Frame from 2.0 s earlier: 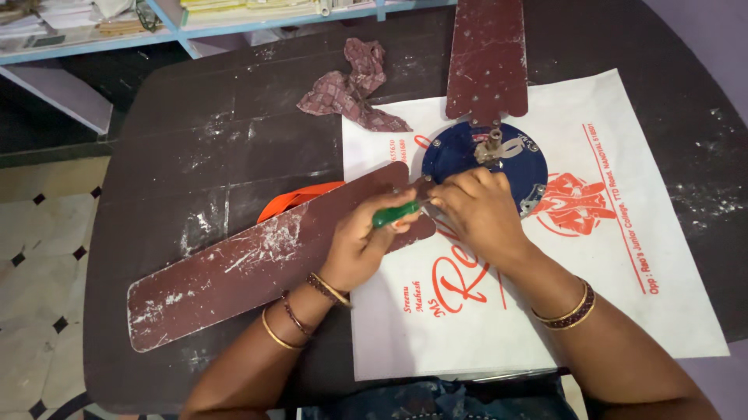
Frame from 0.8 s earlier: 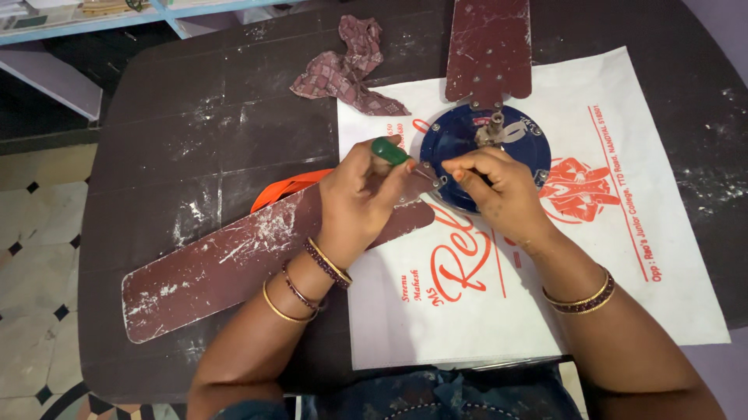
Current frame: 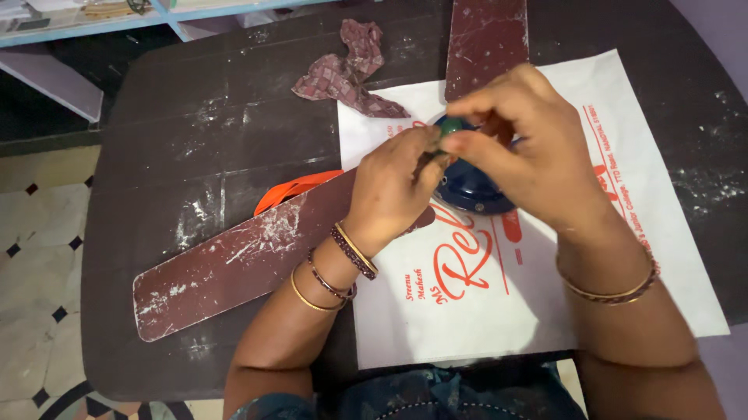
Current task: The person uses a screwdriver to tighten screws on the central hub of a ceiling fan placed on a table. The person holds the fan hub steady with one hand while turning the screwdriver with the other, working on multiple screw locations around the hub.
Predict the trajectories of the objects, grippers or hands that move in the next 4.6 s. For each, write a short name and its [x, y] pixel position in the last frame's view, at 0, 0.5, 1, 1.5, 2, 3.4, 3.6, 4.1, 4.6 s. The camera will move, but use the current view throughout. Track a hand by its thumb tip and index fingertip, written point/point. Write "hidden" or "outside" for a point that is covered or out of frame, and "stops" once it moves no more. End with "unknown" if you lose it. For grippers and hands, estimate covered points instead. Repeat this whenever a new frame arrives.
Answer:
green-handled screwdriver: [448, 135] [451, 142] [452, 148] [453, 146] [452, 143] [441, 142] [451, 141] [432, 146] [441, 150]
left hand: [444, 159]/[435, 131] [445, 174]/[438, 156] [441, 178]/[446, 161] [444, 172]/[437, 157] [441, 159]/[455, 141] [448, 165]/[443, 153] [449, 164]/[447, 144] [435, 161]/[427, 151] [455, 177]/[443, 157]
right hand: [451, 145]/[462, 116] [426, 155]/[449, 134] [435, 156]/[437, 137] [417, 144]/[425, 122] [448, 126]/[451, 108] [426, 147]/[427, 117] [445, 133]/[440, 95] [427, 147]/[419, 107] [438, 149]/[428, 117]

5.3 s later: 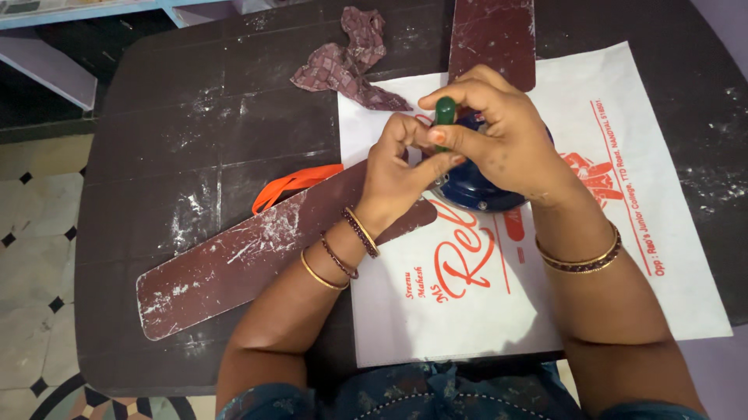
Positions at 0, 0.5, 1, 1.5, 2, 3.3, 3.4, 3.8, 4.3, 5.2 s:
green-handled screwdriver: [444, 128] [462, 108] [455, 116] [453, 116] [453, 119] [454, 136] [453, 134] [448, 136] [451, 131] [454, 128]
left hand: [454, 159]/[427, 138] [404, 119]/[415, 113] [409, 122]/[422, 119] [412, 124]/[424, 121] [411, 124]/[422, 122] [448, 151]/[447, 143] [449, 151]/[454, 143] [444, 153]/[450, 148] [444, 151]/[448, 143] [437, 146]/[446, 135]
right hand: [431, 135]/[427, 101] [471, 96]/[474, 55] [462, 107]/[456, 64] [464, 106]/[456, 64] [462, 111]/[450, 70] [464, 93]/[463, 131] [476, 78]/[474, 133] [452, 73]/[479, 125] [460, 62]/[461, 124] [488, 34]/[485, 108]

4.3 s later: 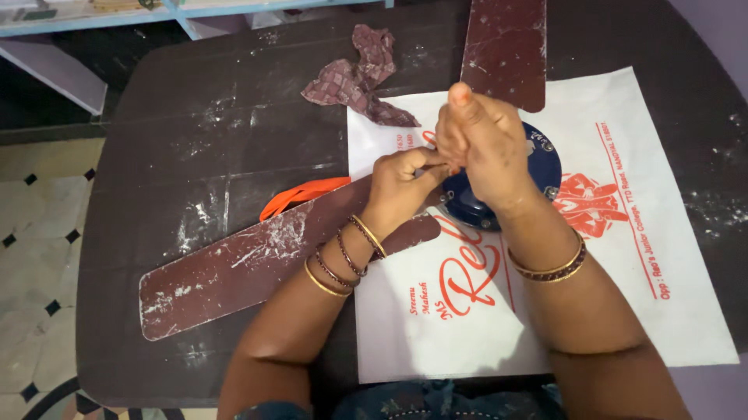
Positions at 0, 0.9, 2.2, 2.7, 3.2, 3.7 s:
right hand: [466, 88]/[465, 146] [493, 64]/[488, 131] [452, 79]/[481, 125] [467, 102]/[451, 126] [453, 120]/[455, 94] [450, 137]/[440, 100]

